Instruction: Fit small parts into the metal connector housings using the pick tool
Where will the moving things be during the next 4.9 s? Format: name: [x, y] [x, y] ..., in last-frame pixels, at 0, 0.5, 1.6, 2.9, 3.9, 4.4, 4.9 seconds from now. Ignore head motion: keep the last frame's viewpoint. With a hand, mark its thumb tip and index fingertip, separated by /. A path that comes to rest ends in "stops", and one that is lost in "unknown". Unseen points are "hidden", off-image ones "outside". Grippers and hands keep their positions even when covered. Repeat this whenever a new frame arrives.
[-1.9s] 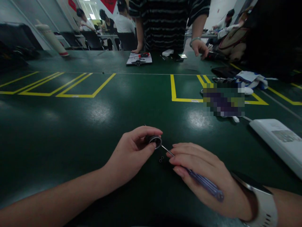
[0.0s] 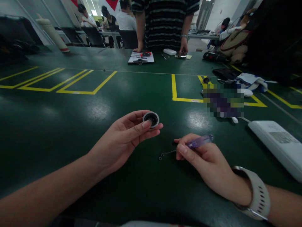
purple-handled pick screwdriver: [190, 146] [198, 188] [187, 191] [187, 146] [200, 184] [196, 186] [192, 190]
metal connector housing: [151, 120] [155, 131] [157, 139] [149, 117] [159, 135] [160, 141] [157, 142]
small metal ring: [163, 154] [161, 141] hidden hidden hidden hidden hidden
small metal ring: [160, 158] [160, 158] [160, 158] [160, 158] [163, 135] hidden hidden
left hand: [154, 122]/[154, 115] [159, 136]/[156, 123] [164, 141]/[162, 132] [150, 120]/[150, 112] [162, 139]/[163, 125] [164, 144]/[168, 133] [160, 140]/[167, 135]
right hand: [179, 148]/[179, 156] [182, 176]/[175, 180] [171, 174]/[169, 174] [179, 145]/[178, 153] [182, 172]/[176, 174] [178, 170]/[172, 174] [175, 173]/[171, 177]

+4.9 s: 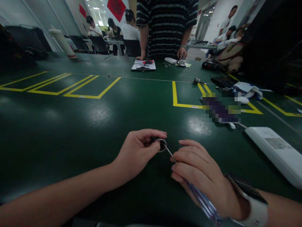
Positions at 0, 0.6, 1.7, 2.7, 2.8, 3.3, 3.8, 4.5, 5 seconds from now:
purple-handled pick screwdriver: [193, 188] [182, 130] [166, 122] [172, 121] [171, 123] [170, 120] [173, 118] [175, 121] [169, 125]
metal connector housing: [160, 144] [153, 111] [146, 113] [147, 115] [147, 115] [147, 116] [149, 119] [149, 118] [148, 117]
left hand: [162, 142]/[169, 138] [160, 119]/[159, 105] [155, 115]/[149, 116] [152, 115]/[150, 117] [152, 116]/[150, 117] [154, 116]/[149, 118] [153, 119]/[152, 121] [153, 118]/[152, 119] [156, 118]/[151, 118]
right hand: [177, 172]/[173, 176] [174, 132]/[168, 130] [157, 121]/[151, 123] [164, 117]/[157, 120] [162, 119]/[156, 119] [166, 116]/[161, 118] [169, 114]/[166, 119] [170, 117]/[167, 122] [160, 123]/[156, 125]

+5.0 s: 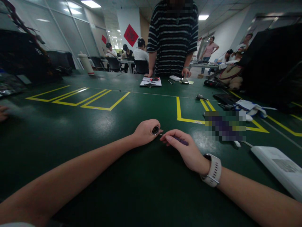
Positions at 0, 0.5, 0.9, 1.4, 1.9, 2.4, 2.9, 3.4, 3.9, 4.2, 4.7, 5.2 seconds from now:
right hand: [167, 137]/[163, 138] [167, 138]/[164, 142] [171, 133]/[166, 136] [172, 132]/[167, 135] [168, 137]/[165, 142] [172, 132]/[168, 136] [176, 132]/[175, 137] [175, 132]/[172, 137] [166, 138]/[161, 140] [170, 135]/[165, 141] stops

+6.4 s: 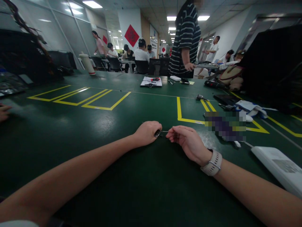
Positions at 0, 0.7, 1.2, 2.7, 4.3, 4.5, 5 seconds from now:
purple-handled pick screwdriver: [175, 132] [175, 132] [180, 132] [182, 127] [193, 97] [193, 98] [167, 112]
metal connector housing: [157, 132] [157, 132] [157, 132] [148, 126] [125, 106] [125, 105] [128, 110]
metal connector housing: [199, 97] [199, 97] [199, 97] hidden hidden hidden [167, 113]
left hand: [158, 132]/[159, 134] [158, 133]/[158, 134] [158, 132]/[158, 134] [172, 147]/[173, 144] [138, 112]/[141, 114] [139, 112]/[141, 115] [152, 123]/[153, 118]
right hand: [173, 127]/[169, 132] [173, 127]/[171, 132] [177, 127]/[176, 133] [181, 123]/[180, 127] [191, 95]/[193, 94] [190, 97]/[191, 95] [170, 118]/[164, 112]

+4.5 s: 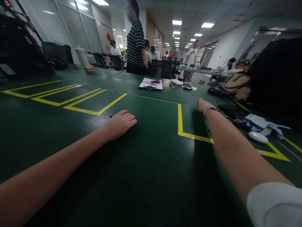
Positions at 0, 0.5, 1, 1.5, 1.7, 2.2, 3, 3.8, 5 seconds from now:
purple-handled pick screwdriver: [197, 108] [167, 126] [172, 168] [194, 159] [183, 175] [175, 188] [186, 174] [180, 166] [183, 169]
metal connector housing: [111, 116] [117, 124] stops
metal connector housing: hidden [167, 131] [151, 192] [149, 158] [147, 158] [152, 165] [151, 162] stops
left hand: [132, 124]/[135, 126] [147, 141]/[149, 134] [157, 176]/[168, 152] [161, 159]/[155, 153] [161, 159]/[154, 156] [157, 158]/[154, 159] [159, 158]/[153, 159] [157, 154]/[152, 156] [158, 156]/[153, 156]
right hand: [194, 107]/[195, 105] [171, 134]/[163, 127] [155, 186]/[164, 168] [192, 151]/[181, 161] [185, 162]/[168, 177] [166, 181]/[160, 184] [175, 166]/[170, 173] [177, 160]/[172, 166] [173, 162]/[170, 170]

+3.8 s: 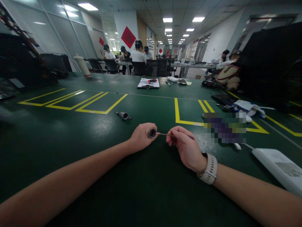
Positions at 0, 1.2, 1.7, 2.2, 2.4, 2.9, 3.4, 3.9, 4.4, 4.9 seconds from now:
metal connector housing: [151, 133] [153, 134] [153, 135] [154, 139] [153, 137] stops
right hand: [171, 132]/[168, 136] [169, 134]/[167, 139] [169, 135]/[167, 143] [171, 131]/[170, 138] [171, 131]/[169, 136] [171, 131]/[169, 137] [171, 130]/[168, 135] [174, 129]/[173, 134] [172, 130]/[171, 136] [169, 133]/[167, 141]

